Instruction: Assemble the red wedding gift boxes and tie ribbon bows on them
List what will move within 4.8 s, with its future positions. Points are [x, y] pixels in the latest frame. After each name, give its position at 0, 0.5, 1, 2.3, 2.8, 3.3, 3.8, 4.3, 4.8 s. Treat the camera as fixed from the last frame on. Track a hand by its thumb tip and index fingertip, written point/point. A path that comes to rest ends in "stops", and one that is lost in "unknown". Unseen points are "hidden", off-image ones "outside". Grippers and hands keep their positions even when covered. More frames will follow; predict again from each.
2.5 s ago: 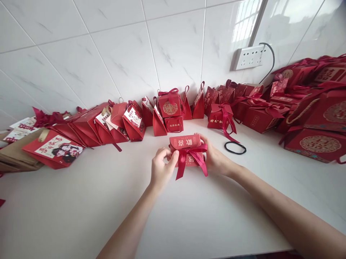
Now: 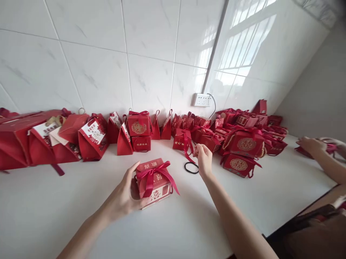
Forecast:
red gift box with gold characters and ribbon bow: [153, 182] [119, 166] [107, 164] [109, 166] stops
red gift box with round gold medallion and ribbon bow: [246, 143] [245, 142] hidden [153, 189] [152, 187] [151, 185] [152, 184] [151, 186] [154, 196]
left hand: [151, 193]/[138, 162] [129, 168]/[105, 159] [120, 166]/[91, 156] [137, 171]/[125, 188] [147, 201]/[135, 217] [152, 208]/[147, 222] [153, 215]/[150, 228] [124, 171]/[128, 168] [138, 173]/[134, 188]
right hand: [196, 144]/[195, 151] [231, 141]/[259, 134] unknown

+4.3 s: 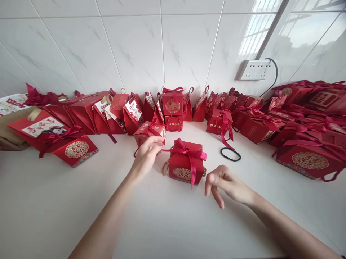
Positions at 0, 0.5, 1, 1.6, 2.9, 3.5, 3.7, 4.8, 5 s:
red gift box with round gold medallion and ribbon bow: [186, 162] [190, 172] [187, 173] [194, 171] [193, 171] [193, 172] [193, 172] [197, 171] [196, 171]
left hand: [161, 144]/[164, 142] [175, 148]/[171, 160] [180, 152]/[177, 157] [180, 162]/[168, 168] [181, 166]/[177, 168] [181, 166]/[199, 168] [181, 167]/[198, 169] [193, 172]/[198, 167] [192, 172]/[198, 168]
right hand: [204, 176]/[205, 197] [204, 159]/[210, 170] [203, 169]/[212, 178] [209, 156]/[219, 171] [199, 188]/[194, 189] [201, 190]/[195, 191] [201, 191]/[196, 192] [211, 180]/[212, 182] [210, 187]/[209, 187]

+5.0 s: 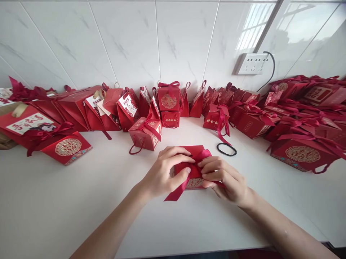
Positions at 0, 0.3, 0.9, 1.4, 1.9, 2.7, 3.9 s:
left hand: [188, 168]/[194, 163] [187, 167]/[196, 161] [188, 167]/[196, 163] [187, 166]/[196, 161] [189, 168]/[200, 169] [181, 149]/[176, 159] [180, 155]/[168, 165]
right hand: [205, 183]/[205, 183] [203, 184]/[204, 182] [213, 189]/[207, 186] [246, 161]/[220, 164] [215, 145]/[210, 160] [206, 152]/[212, 165] [206, 151]/[216, 170]

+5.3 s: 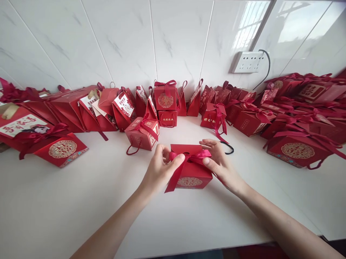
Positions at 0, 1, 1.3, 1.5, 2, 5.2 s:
red gift box with round gold medallion and ribbon bow: [189, 166] [192, 166] [191, 166] [192, 161] [195, 152] hidden
left hand: [182, 155]/[170, 158] [184, 172]/[177, 142] [182, 172]/[177, 143] [183, 172]/[176, 140] [171, 151]/[175, 149] [159, 152]/[161, 149]
right hand: [201, 157]/[202, 144] [201, 183]/[197, 140] [199, 187]/[198, 140] [198, 180]/[201, 136] [196, 169]/[209, 136] [287, 191]/[292, 191]

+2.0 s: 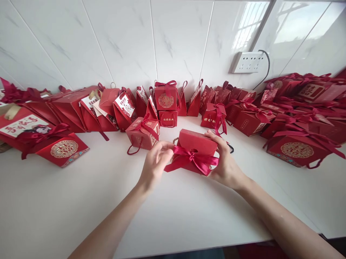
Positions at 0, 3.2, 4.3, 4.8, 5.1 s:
red gift box with gold characters and ribbon bow: [143, 133] [143, 133] [179, 154] stops
left hand: [172, 150]/[176, 149] [160, 152]/[162, 148] [174, 172]/[165, 136] [171, 168]/[163, 135] [171, 165]/[163, 134]
right hand: [196, 168]/[209, 135] [286, 190]/[291, 190] [202, 135]/[190, 139] [200, 137]/[194, 143] [203, 139]/[201, 154]

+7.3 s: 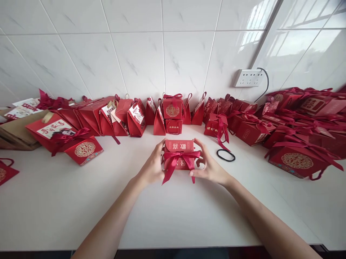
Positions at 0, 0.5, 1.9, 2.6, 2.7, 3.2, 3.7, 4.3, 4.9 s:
left hand: [173, 167]/[169, 137] [160, 157]/[168, 146] [171, 154]/[167, 160] [173, 155]/[167, 161] [173, 155]/[168, 161] [173, 156]/[167, 164] [171, 153]/[163, 159] [170, 153]/[164, 159] [171, 154]/[167, 154]
right hand: [188, 173]/[193, 139] [191, 167]/[194, 139] [195, 169]/[191, 142] [194, 153]/[198, 164] [194, 153]/[199, 164] [195, 153]/[197, 159] [194, 151]/[197, 158] [193, 153]/[195, 158] [191, 156]/[194, 159]

